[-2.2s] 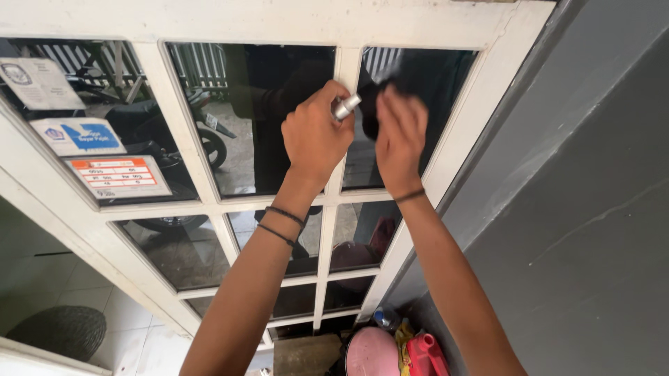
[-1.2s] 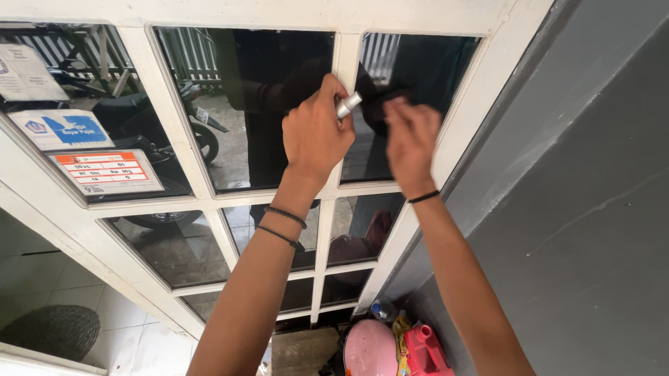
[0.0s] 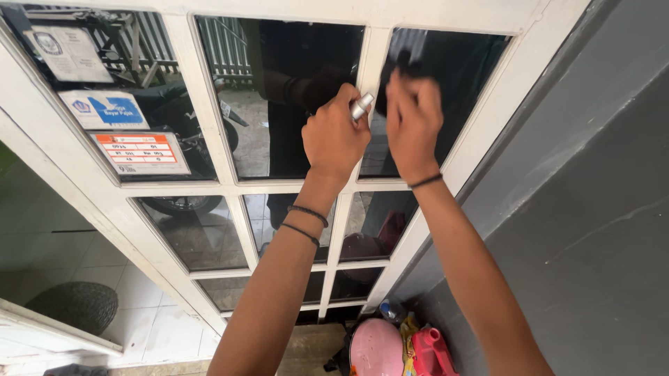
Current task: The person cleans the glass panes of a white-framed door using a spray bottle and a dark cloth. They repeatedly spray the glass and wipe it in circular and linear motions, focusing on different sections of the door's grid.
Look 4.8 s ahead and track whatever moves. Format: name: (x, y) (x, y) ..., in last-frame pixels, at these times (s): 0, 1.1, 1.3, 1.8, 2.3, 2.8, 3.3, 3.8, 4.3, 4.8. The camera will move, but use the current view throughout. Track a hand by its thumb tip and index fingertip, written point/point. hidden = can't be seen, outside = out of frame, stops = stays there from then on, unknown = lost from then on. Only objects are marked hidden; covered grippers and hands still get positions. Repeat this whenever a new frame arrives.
small silver spray bottle: (361, 107) (358, 111) (360, 114) (357, 115) (359, 114) (358, 117) stops
dark cleaning cloth: (398, 90) (389, 153) (436, 113) (435, 135) (434, 158) (436, 158) (431, 170) (416, 158) (401, 138) (400, 132)
right hand: (395, 88)/(395, 70) (388, 161)/(375, 145) (422, 118)/(419, 104) (432, 146)/(427, 132) (441, 163)/(430, 148) (439, 163)/(434, 145) (430, 173)/(427, 160) (413, 165)/(407, 153) (400, 138)/(396, 128) (400, 123)/(398, 111)

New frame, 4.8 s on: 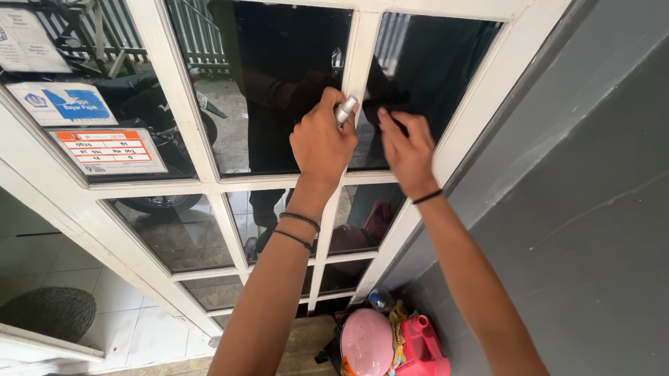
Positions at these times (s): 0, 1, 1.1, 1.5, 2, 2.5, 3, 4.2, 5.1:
dark cleaning cloth: (390, 121) (381, 114) (389, 101) (376, 130) (377, 124) (382, 95) (405, 85) (417, 121) (465, 66)
left hand: (353, 107)/(341, 107) (351, 109)/(341, 108) (351, 110)/(340, 108) (352, 109)/(341, 110) (352, 106)/(340, 108) (352, 109)/(339, 110) (353, 109)/(341, 110) (348, 120)/(339, 111) (351, 115)/(341, 112)
right hand: (389, 111)/(387, 98) (377, 109)/(374, 91) (384, 99)/(381, 83) (375, 132)/(368, 113) (378, 136)/(367, 115) (386, 101)/(379, 80) (407, 95)/(400, 74) (421, 128)/(412, 107) (460, 78)/(456, 56)

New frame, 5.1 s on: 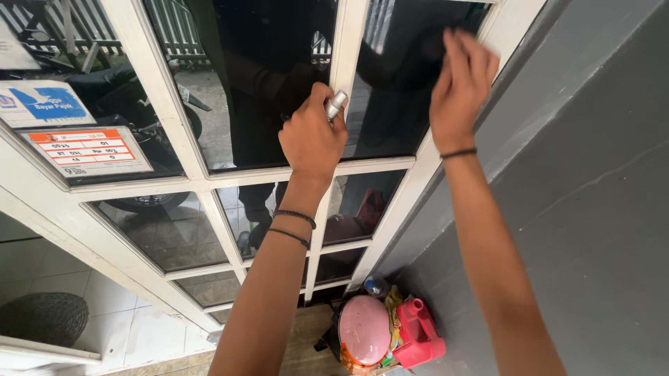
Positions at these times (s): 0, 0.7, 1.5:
dark cleaning cloth: (455, 50) (447, 74) (461, 65)
right hand: (450, 63)/(445, 39) (446, 79)/(443, 57) (456, 58)/(468, 43)

